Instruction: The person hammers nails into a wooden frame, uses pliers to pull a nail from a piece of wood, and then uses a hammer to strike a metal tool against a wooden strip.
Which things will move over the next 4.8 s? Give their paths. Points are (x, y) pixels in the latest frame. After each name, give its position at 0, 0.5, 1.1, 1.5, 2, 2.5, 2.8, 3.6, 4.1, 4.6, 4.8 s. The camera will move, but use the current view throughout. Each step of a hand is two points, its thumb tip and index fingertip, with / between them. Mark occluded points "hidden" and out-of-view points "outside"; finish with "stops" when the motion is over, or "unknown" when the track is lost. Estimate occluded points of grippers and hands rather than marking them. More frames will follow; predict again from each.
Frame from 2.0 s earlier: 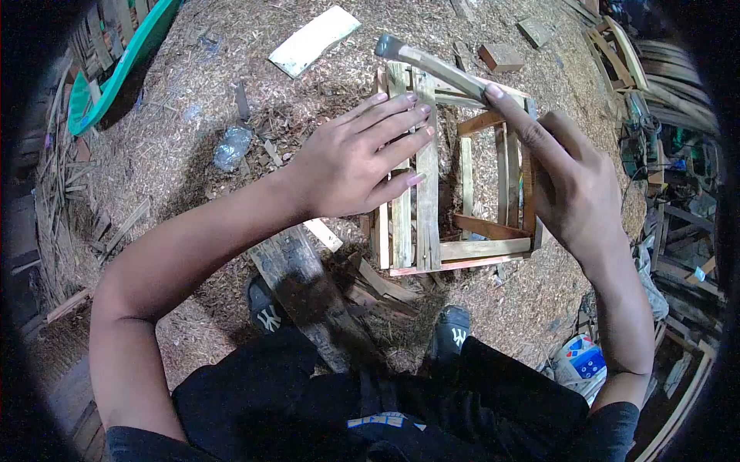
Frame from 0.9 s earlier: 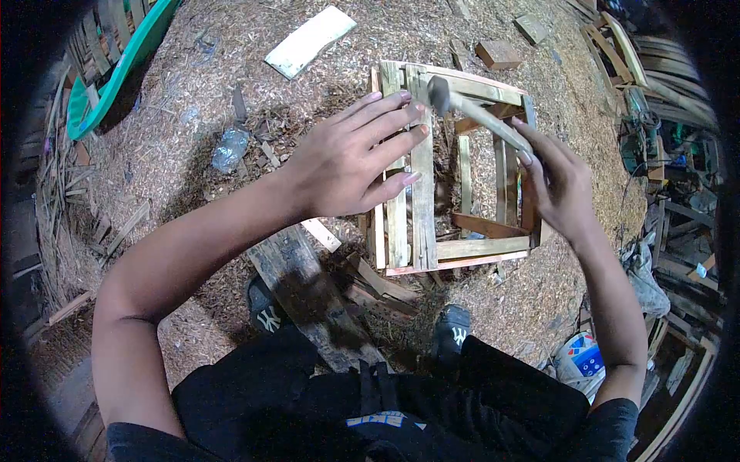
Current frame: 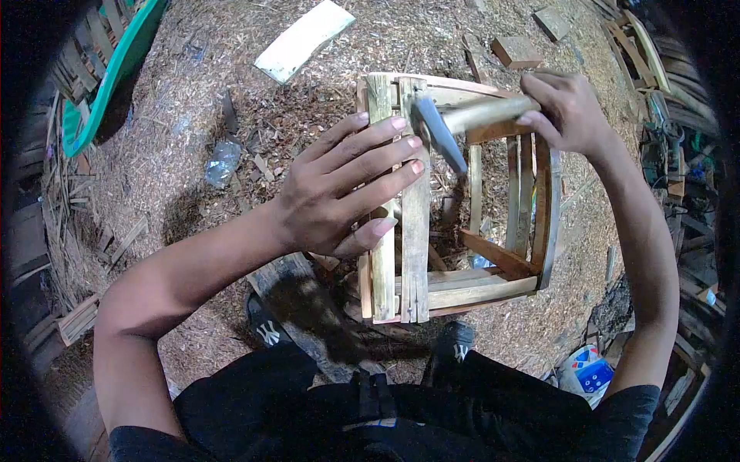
hammer with wooden handle: (486, 113) (491, 98) (511, 78) (513, 76) (488, 43) (467, 4) (473, 50) (490, 125) (538, 111) (516, 129) (517, 125)
wooden slatted frame: (456, 199) (456, 201) (456, 211) (456, 211) (455, 208) (456, 211) (455, 210) (453, 211) (462, 212) stops
left hand: (389, 216)/(416, 170) (384, 212)/(412, 165) (382, 214)/(416, 165) (382, 213)/(416, 163) (380, 212)/(417, 164) (381, 214)/(416, 163) (382, 214)/(417, 163) (388, 213)/(417, 166) (436, 94)/(421, 66) (423, 95)/(413, 84) (416, 90)/(402, 84)
right hand: (516, 117)/(530, 92) (527, 104)/(540, 84) (540, 91)/(513, 69) (535, 98)/(505, 80) (531, 61)/(496, 34) (555, 22)/outside (546, 64)/(486, 31) (538, 180)/(515, 126) (549, 160)/(544, 114) (534, 171)/(523, 131) (537, 165)/(529, 123)

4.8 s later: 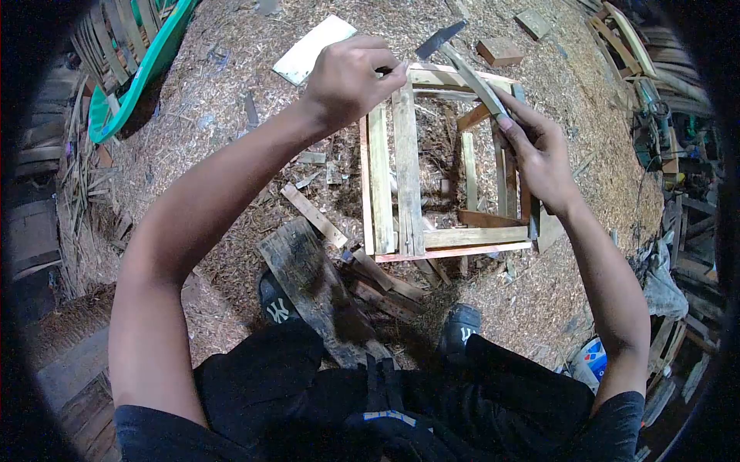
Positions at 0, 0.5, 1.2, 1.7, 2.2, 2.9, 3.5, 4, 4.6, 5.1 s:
hammer with wooden handle: (481, 89) (483, 90) (484, 88) (483, 88) (471, 128) (468, 135) stops
left hand: (401, 71)/(390, 68) (411, 93)/(400, 65) (407, 95)/(411, 72) (401, 89)/(412, 72) (401, 86)/(404, 75) (400, 83)/(400, 61) (403, 82)/(404, 70) (390, 73)/(401, 63) (395, 72)/(401, 63) (399, 73)/(400, 62)
right hand: (502, 117)/(492, 87) (503, 118)/(491, 89) (501, 116)/(490, 89) (502, 114)/(492, 86) (502, 161)/(489, 130) (496, 171)/(484, 141) (496, 170)/(485, 142) (496, 171)/(486, 145) (496, 165)/(484, 135) (496, 166)/(484, 139)

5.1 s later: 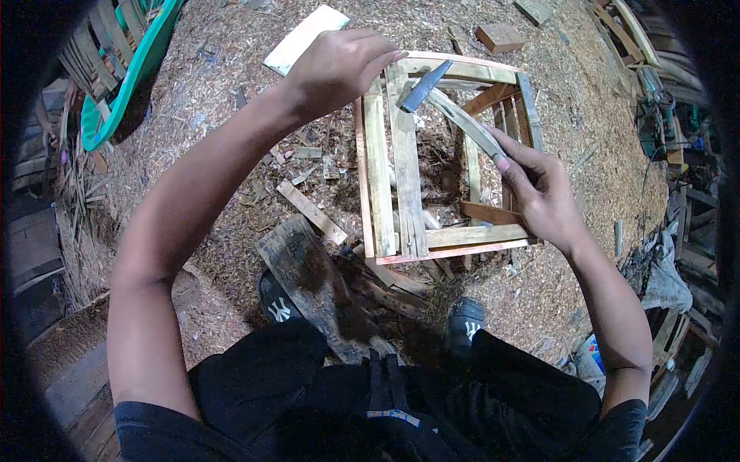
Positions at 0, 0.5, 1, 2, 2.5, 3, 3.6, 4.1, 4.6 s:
hammer with wooden handle: (471, 127) (470, 126) (471, 133) (460, 54) (462, 65) (471, 42) (473, 43) (464, 53) (461, 69)
left hand: (393, 61)/(394, 50) (396, 59)/(390, 47) (394, 90)/(389, 59) stops
right hand: (501, 160)/(487, 131) (501, 160)/(487, 131) (500, 168)/(487, 138) (507, 103)/(478, 60) (509, 107)/(478, 62) (511, 101)/(495, 51) (504, 107)/(481, 61) (505, 116)/(481, 65) (497, 124)/(471, 81)

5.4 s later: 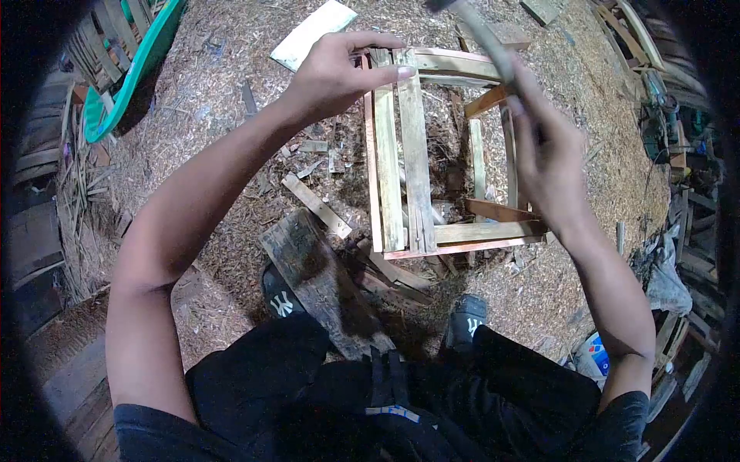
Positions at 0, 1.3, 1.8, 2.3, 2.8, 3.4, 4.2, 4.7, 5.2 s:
hammer with wooden handle: (495, 52) (473, 75) (455, 48) (441, 23) (473, 31) (483, 75) (484, 73) (511, 54) (528, 90)
left hand: (403, 78)/(391, 51) (402, 74)/(393, 51) (404, 74)/(390, 43) (404, 78)/(387, 43) (401, 78)/(385, 45) (408, 76)/(406, 47) (424, 53)/(419, 41) (440, 51)/(438, 18) (430, 43)/(418, 22)
right hand: (517, 104)/(516, 56) (498, 115)/(484, 73) (524, 100)/(479, 46) (520, 81)/(465, 31) (522, 71)/(491, 35) (500, 90)/(489, 76) (499, 89)/(489, 73) (488, 70)/(487, 80) (519, 108)/(518, 114)

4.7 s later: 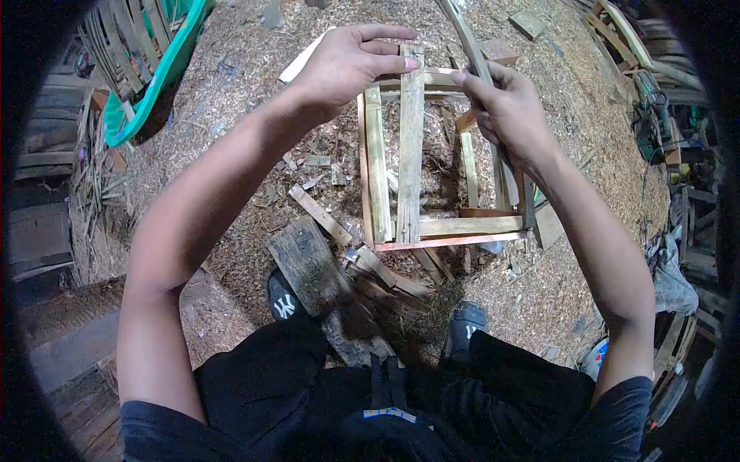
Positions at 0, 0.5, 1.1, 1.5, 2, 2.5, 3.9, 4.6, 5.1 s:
hammer with wooden handle: (476, 64) (498, 95) (491, 115) (513, 139) stops
green and yellow pliers: hidden hidden (550, 204) (550, 204) (528, 170) (575, 152) (439, 97) (436, 98) (443, 94)
left hand: (413, 67)/(413, 40) (406, 62)/(399, 45) (401, 94)/(382, 56) (398, 105)/(384, 57) (397, 108)/(376, 57) (393, 106)/(371, 57) (403, 116)/(386, 65) (409, 108)/(377, 54) (407, 111)/(381, 68)
right hand: (456, 80)/(459, 89) (491, 111)/(492, 118) (489, 139)/(498, 112) (562, 141)/(555, 130) (533, 178)/(538, 174) (575, 153)/(576, 154) (465, 115)/(421, 94) (426, 81)/(431, 110) (427, 88)/(433, 99)

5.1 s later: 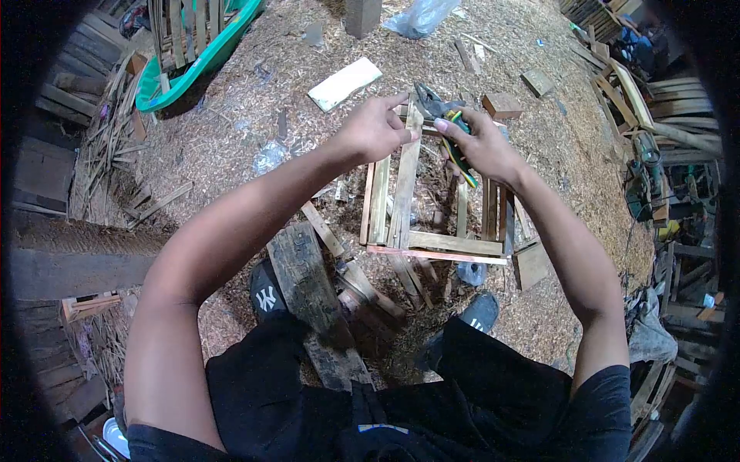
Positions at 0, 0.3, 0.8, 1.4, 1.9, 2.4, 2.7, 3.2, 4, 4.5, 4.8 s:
green and yellow pliers: (447, 129) (439, 131) (313, 267) (307, 286) (367, 272) (379, 271) stops
left hand: (416, 139)/(401, 101) (391, 126)/(394, 112) (249, 180)/(253, 169) (241, 203)/(246, 193) (257, 207)/(261, 200) (279, 216)/(284, 208) (287, 216)/(291, 207) (292, 187)/(290, 181) (266, 213)/(264, 202) (289, 178)/(291, 170) (284, 188)/(286, 179)
right hand: (436, 122)/(439, 133) (429, 121)/(432, 137) (294, 263)/(311, 268) (301, 275)/(313, 283) (367, 276)/(386, 263) (439, 311)/(435, 291) (501, 291)/(494, 276) (484, 272)/(484, 268) (483, 261)/(482, 262) (484, 264)/(485, 279) (490, 263)/(490, 273)

